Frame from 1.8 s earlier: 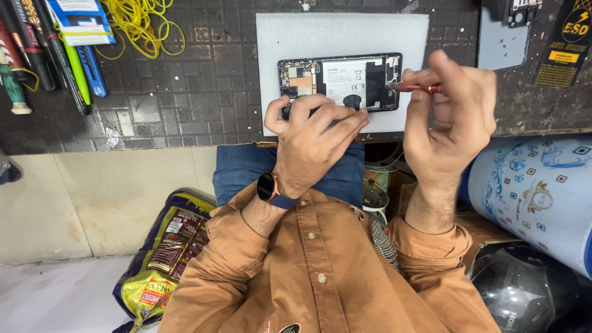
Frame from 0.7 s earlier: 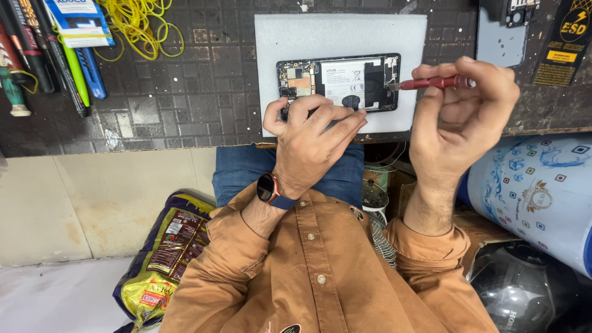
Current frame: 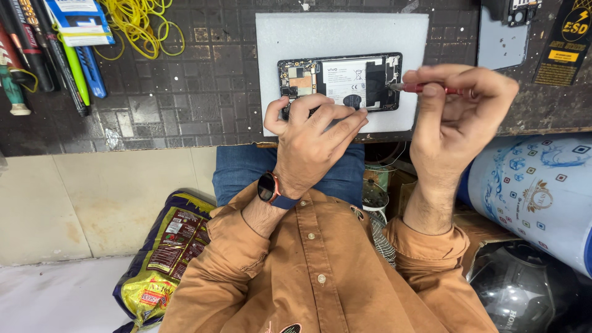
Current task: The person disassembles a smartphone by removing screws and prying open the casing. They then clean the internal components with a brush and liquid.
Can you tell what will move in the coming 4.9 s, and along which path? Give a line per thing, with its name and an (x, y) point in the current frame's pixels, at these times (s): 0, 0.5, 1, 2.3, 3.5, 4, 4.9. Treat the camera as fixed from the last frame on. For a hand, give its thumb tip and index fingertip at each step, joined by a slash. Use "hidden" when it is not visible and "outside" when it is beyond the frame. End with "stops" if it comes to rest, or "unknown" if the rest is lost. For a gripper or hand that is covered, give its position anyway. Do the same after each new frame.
red precision screwdriver: (433, 89) (436, 88) (435, 84) (423, 99) (551, 132) (458, 107) (431, 95)
left hand: (361, 121)/(363, 115) (360, 119)/(363, 113) (362, 120)/(365, 113) (362, 117)/(361, 105) (504, 44)/(530, 4) (308, 108)/(278, 78) (335, 113)/(269, 60)
right hand: (432, 83)/(456, 83) (419, 84)/(443, 75) (421, 83)/(449, 69) (434, 91)/(469, 75) (572, 135)/outside (469, 103)/(515, 101) (439, 95)/(463, 73)

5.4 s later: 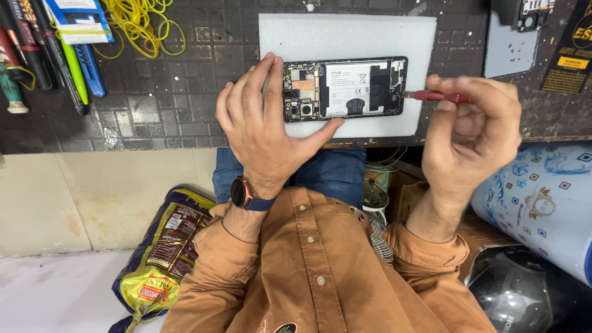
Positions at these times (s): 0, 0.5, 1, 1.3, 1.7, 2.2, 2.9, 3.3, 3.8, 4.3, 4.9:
red precision screwdriver: (440, 96) (448, 101) (447, 94) (443, 90) (445, 93) (443, 96) (452, 96) (449, 96) (444, 108) (448, 95) (447, 96)
right hand: (444, 93)/(462, 86) (453, 94)/(476, 89) (448, 90)/(479, 80) (441, 91)/(475, 82) (449, 88)/(473, 78) (451, 90)/(479, 81) (460, 91)/(503, 86) (456, 91)/(485, 88) (459, 98)/(472, 93) (442, 96)/(480, 83) (441, 96)/(475, 85)

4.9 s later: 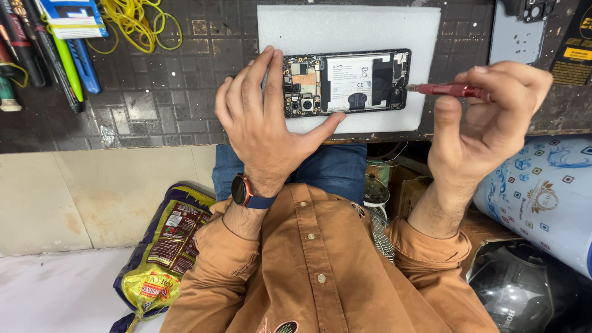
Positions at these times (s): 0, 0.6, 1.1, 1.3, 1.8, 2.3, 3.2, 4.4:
red precision screwdriver: (450, 90) (467, 100) (454, 111) (463, 94) (456, 84) (444, 78) (449, 78) (451, 71)
left hand: (342, 110)/(277, 56) (358, 123)/(316, 71) (366, 127)/(367, 116) (354, 122)/(360, 106) (356, 121)/(361, 113) stops
right hand: (444, 89)/(479, 77) (480, 94)/(519, 90) (473, 104)/(513, 95) (477, 94)/(519, 86) (464, 84)/(504, 76) (443, 68)/(481, 56) (457, 73)/(502, 68) (463, 66)/(495, 57)

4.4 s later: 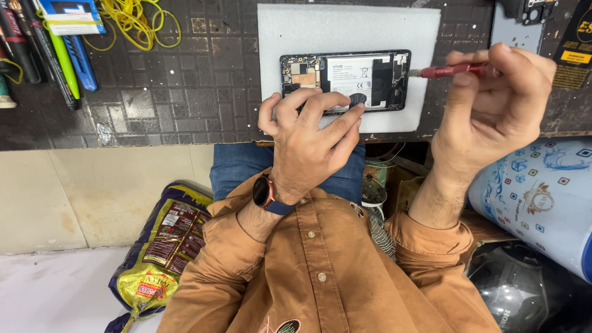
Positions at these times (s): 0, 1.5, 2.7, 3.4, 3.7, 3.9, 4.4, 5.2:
red precision screwdriver: (451, 70) (453, 78) (462, 72) (426, 97) (444, 88) (470, 69) (457, 62) (437, 52)
right hand: (463, 66)/(496, 57) (457, 83)/(465, 64) (467, 71)/(487, 62) (435, 88)/(454, 80) (453, 80)/(479, 68) (472, 66)/(503, 60) (462, 61)/(488, 52) (455, 54)/(454, 50)

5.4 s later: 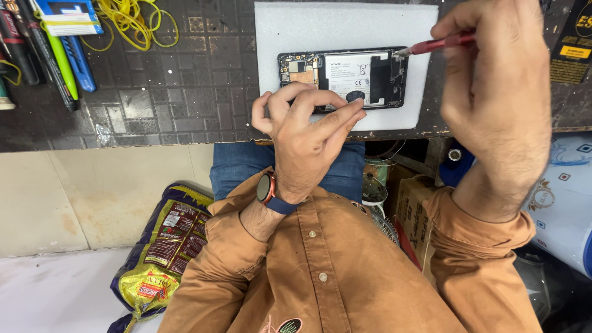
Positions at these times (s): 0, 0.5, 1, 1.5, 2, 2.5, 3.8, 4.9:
red precision screwdriver: (442, 43) (444, 48) (449, 48) (449, 51) (452, 48) (439, 52) (430, 87) (588, 141)
left hand: (361, 114)/(360, 107) (362, 114)/(361, 107) (362, 114)/(361, 107) (362, 113)/(360, 107) (361, 113)/(360, 106) (361, 114)/(360, 106) (361, 112)/(360, 97) (516, 20)/(514, 50)
right hand: (464, 59)/(459, 47) (462, 56)/(451, 37) (457, 60)/(459, 42) (451, 63)/(460, 42) (443, 61)/(472, 31) (444, 50)/(463, 27) (439, 77)/(452, 76) outside/(590, 180)

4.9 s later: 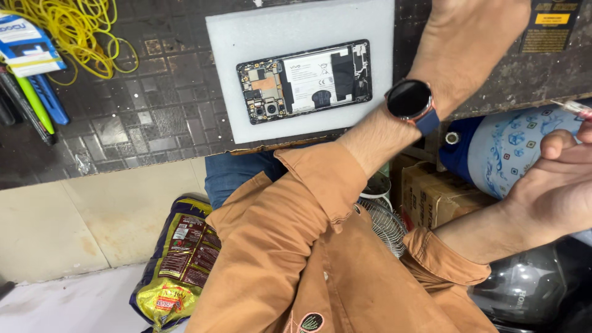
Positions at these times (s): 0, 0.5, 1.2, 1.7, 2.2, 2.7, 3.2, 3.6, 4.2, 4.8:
red precision screwdriver: (581, 110) (581, 107) (377, 84) (367, 72) (389, 64) (377, 41) (372, 37) (376, 36) (388, 43) (405, 93)
black phone speaker module with flap: (350, 74) (350, 74) (350, 74) (347, 76) (340, 78) (339, 76) (338, 76) (342, 75) (347, 79) (358, 103)
left hand: outside/(481, 26) (519, 2)/outside (285, 100)/(287, 92) (291, 103)/(293, 99) (293, 104)/(295, 97) (313, 112)/(306, 101) stops
right hand: outside/(587, 151) outside/(591, 137) (347, 88)/(352, 44) (339, 77)/(346, 67) (367, 63)/(364, 49) (352, 47)/(355, 41) (341, 42)/(348, 37) (349, 46)/(354, 42) (357, 73)/(368, 53) (368, 104)/(388, 95)

